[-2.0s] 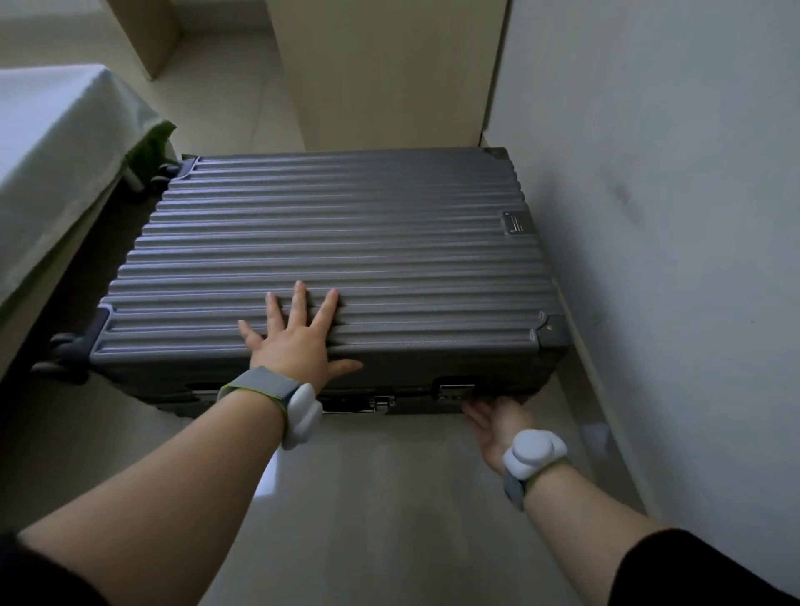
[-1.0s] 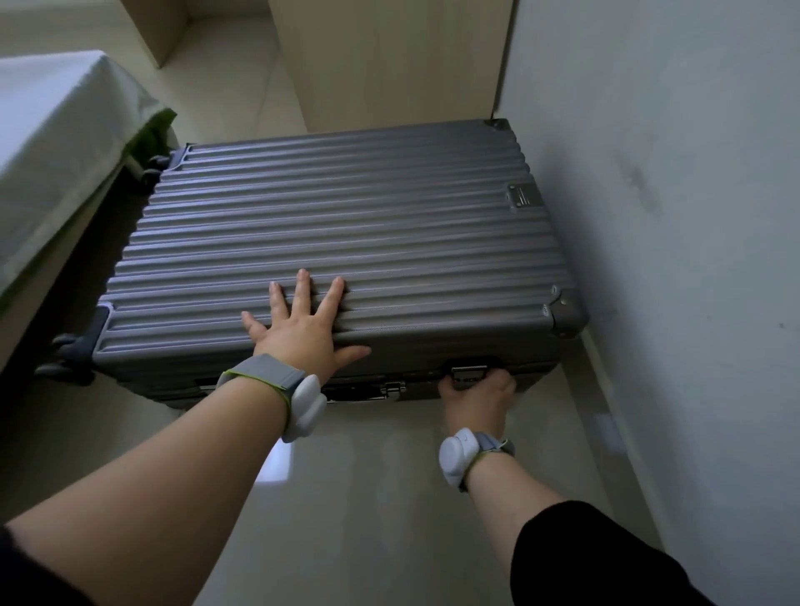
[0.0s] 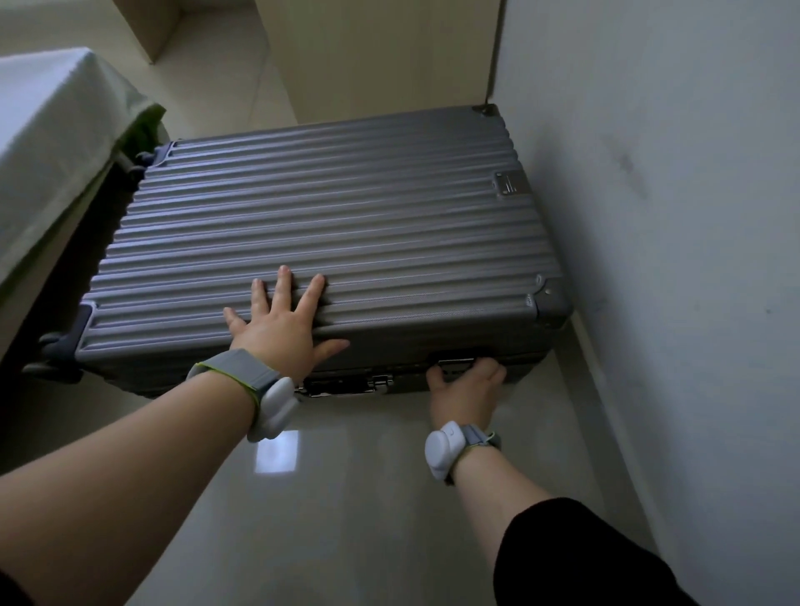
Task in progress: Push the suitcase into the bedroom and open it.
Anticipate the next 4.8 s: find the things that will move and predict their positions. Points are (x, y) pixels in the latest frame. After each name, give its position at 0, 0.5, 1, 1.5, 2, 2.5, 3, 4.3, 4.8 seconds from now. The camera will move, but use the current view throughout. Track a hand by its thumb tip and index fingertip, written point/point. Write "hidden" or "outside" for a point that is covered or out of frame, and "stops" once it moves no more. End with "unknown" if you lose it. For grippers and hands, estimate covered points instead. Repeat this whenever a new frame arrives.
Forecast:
gray ribbed hard-shell suitcase: (335, 229) (335, 229) (335, 229) (335, 229) (335, 229) (335, 229) (344, 237) (346, 123) (338, 115)
left hand: (348, 335)/(319, 268) (265, 347)/(263, 278) (186, 355)/(182, 275) (183, 355)/(177, 277) (187, 358)/(177, 275) (210, 350)/(200, 274) (243, 339)/(238, 276) (157, 74)/outside outside
right hand: (432, 367)/(469, 367) (433, 396)/(472, 371) (258, 391)/(277, 379) (198, 387)/(243, 384) (191, 387)/(230, 394) (278, 397)/(294, 393) (369, 383)/(387, 384) (321, 21)/(341, 59) outside

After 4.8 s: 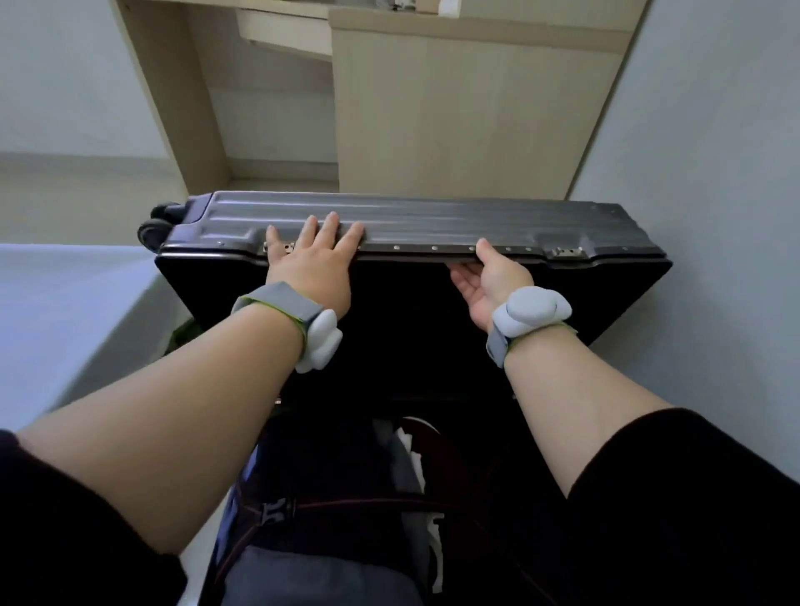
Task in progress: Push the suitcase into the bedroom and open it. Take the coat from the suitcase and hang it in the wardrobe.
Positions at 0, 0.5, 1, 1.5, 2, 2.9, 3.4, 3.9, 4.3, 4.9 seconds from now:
gray ribbed hard-shell suitcase: (412, 350) (415, 354) (414, 362) (416, 363) (427, 362) stops
black and gray coat: (328, 525) (328, 525) (328, 525) (328, 525) (328, 525) (328, 525) (328, 525) (328, 525) (328, 525) (326, 566)
suitcase packing strap with buckle: (281, 510) (281, 510) (281, 510) (281, 510) (281, 510) (263, 522) (276, 516) hidden hidden hidden
left hand: (341, 274)/(357, 216) (342, 298)/(334, 245) (336, 318)/(327, 273) (342, 319)/(333, 274) (302, 405)/(289, 362) (246, 552)/(253, 504) (267, 534)/(280, 486) (242, 536)/(252, 516) (232, 566)/(241, 553) (280, 490)/(276, 496)
right hand: (474, 240)/(468, 248) (447, 193)/(440, 198) (440, 192)/(429, 198) (442, 188)/(424, 200) (356, 384)/(354, 391) (265, 525)/(276, 502) (280, 513)/(278, 495) (352, 465)/(369, 448) (341, 504)/(374, 473) (285, 518)/(285, 518)

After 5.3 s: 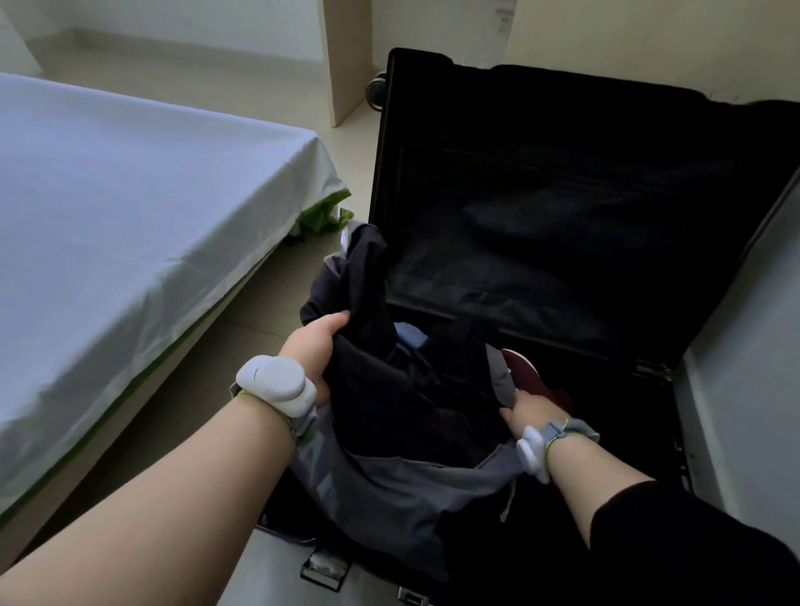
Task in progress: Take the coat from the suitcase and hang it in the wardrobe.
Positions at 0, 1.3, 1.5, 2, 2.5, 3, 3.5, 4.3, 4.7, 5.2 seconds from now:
black and gray coat: (406, 419) (420, 404) (417, 364) hidden hidden hidden hidden hidden hidden hidden
left hand: (356, 314)/(363, 325) (336, 421)/(329, 423) (359, 363)/(371, 347) unknown
right hand: (503, 409)/(511, 407) (446, 324)/(435, 306) (430, 274)/(419, 262) unknown

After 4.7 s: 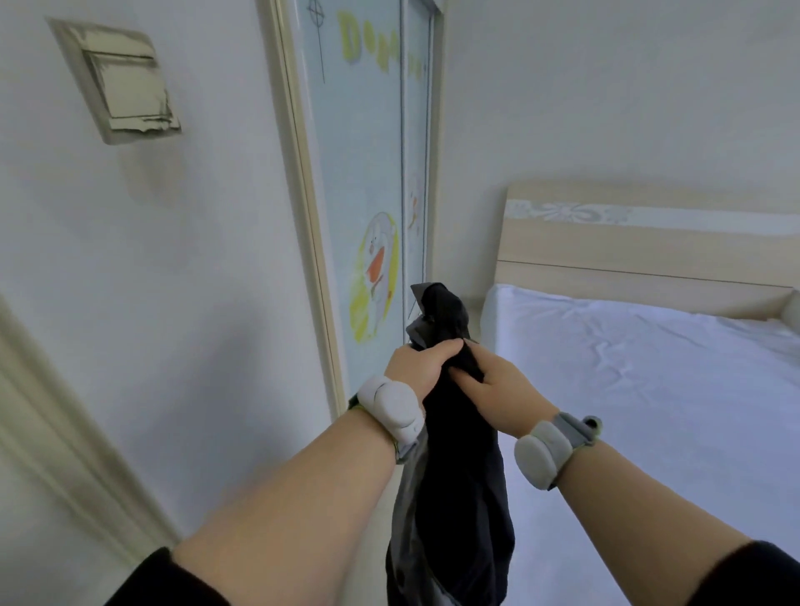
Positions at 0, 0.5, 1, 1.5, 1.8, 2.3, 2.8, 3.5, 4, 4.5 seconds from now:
black and gray coat: (452, 469) (392, 354) (381, 297) (373, 272) (372, 276) (369, 278) (373, 257) (373, 225) (375, 211) (377, 203)
pale blue sliding wardrobe door: (362, 206) (362, 206) (362, 206) (362, 206) (338, 181) (357, 182) (373, 169) (400, 153) (413, 142) (419, 135)
left hand: (469, 337)/(455, 345) (403, 279)/(398, 285) (381, 243)/(379, 252) (368, 226)/(368, 229) (361, 235)/(361, 234) (357, 242)/(358, 238) (364, 226)/(362, 222) (356, 193)/(355, 188) (356, 173)/(356, 166) (355, 168)/(352, 165)
right hand: (450, 366)/(439, 342) (417, 258)/(409, 262) (374, 208)/(364, 203) (342, 182)/(335, 166) (326, 183)/(326, 160) (335, 166)/(336, 155) (331, 171)/(344, 140) (368, 153)/(379, 133) (386, 148)/(396, 132) (375, 148)/(376, 146)

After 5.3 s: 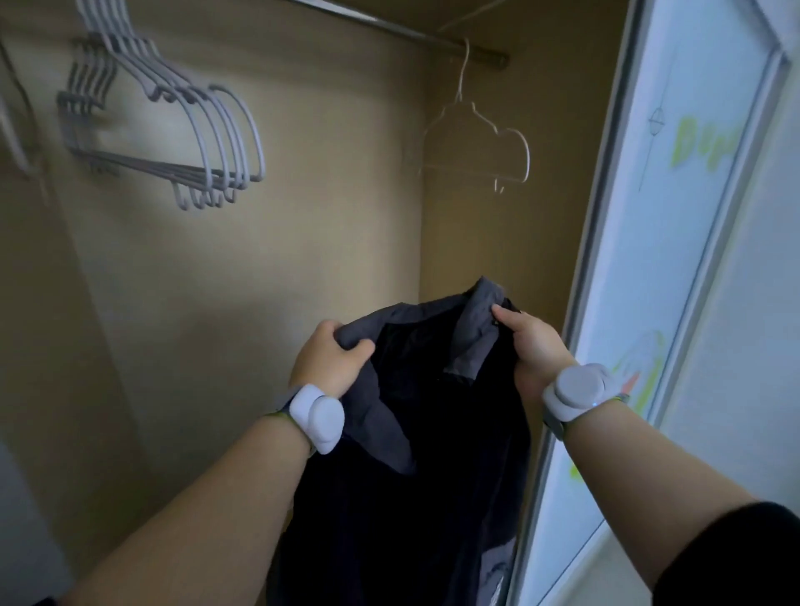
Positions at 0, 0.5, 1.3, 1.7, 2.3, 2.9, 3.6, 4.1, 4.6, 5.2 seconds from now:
black and gray coat: (406, 456) (440, 414) (417, 332) (417, 330) (423, 366) (412, 415) (405, 421) (421, 408) (424, 403) (425, 423)
white wire hanger: (472, 140) (472, 140) (479, 138) (465, 139) (422, 279) (507, 326) (454, 318) (439, 317) (436, 345) (443, 347)
left hand: (370, 338)/(350, 333) (342, 311)/(338, 322) (380, 216)/(384, 224) (373, 221)/(376, 227) (374, 256)/(381, 265) (379, 288)/(386, 293) (369, 294)/(368, 301) (392, 265)/(399, 279) (381, 258)/(388, 265) (335, 281)/(334, 286)
right hand: (488, 309)/(473, 313) (496, 272)/(485, 274) (517, 152)/(528, 143) (504, 121)/(495, 141) (455, 273)/(451, 261) (487, 302)/(479, 306) (500, 287)/(487, 303) (489, 319)/(488, 326) (482, 346)/(458, 335) (502, 320)/(478, 307)

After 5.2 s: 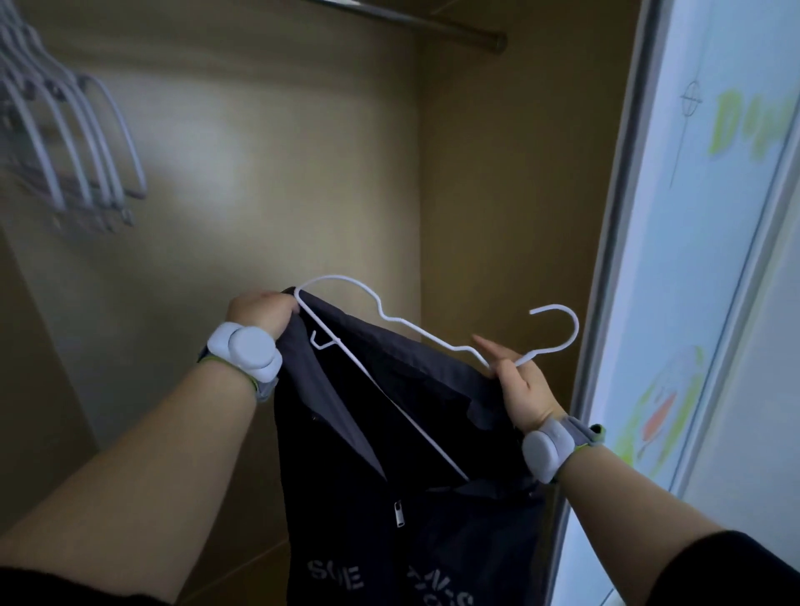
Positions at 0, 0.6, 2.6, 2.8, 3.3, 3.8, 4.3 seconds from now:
black and gray coat: (400, 487) (396, 479) (383, 507) (389, 506) (379, 496) (365, 472) (366, 469)
white wire hanger: (431, 381) (440, 387) (364, 364) (370, 377) (361, 348) (369, 330) (359, 324)
left hand: (295, 310)/(293, 317) (303, 296)/(316, 302) (337, 325)/(330, 335) (357, 354)/(321, 362) (351, 297)/(314, 331) (356, 283)/(321, 315) (349, 278)/(309, 313)
right hand: (496, 355)/(469, 335) (491, 375)/(468, 383) (489, 360)/(495, 370) (476, 332)/(487, 347) (413, 337)/(430, 347) (474, 316)/(470, 312) (411, 301)/(441, 263)

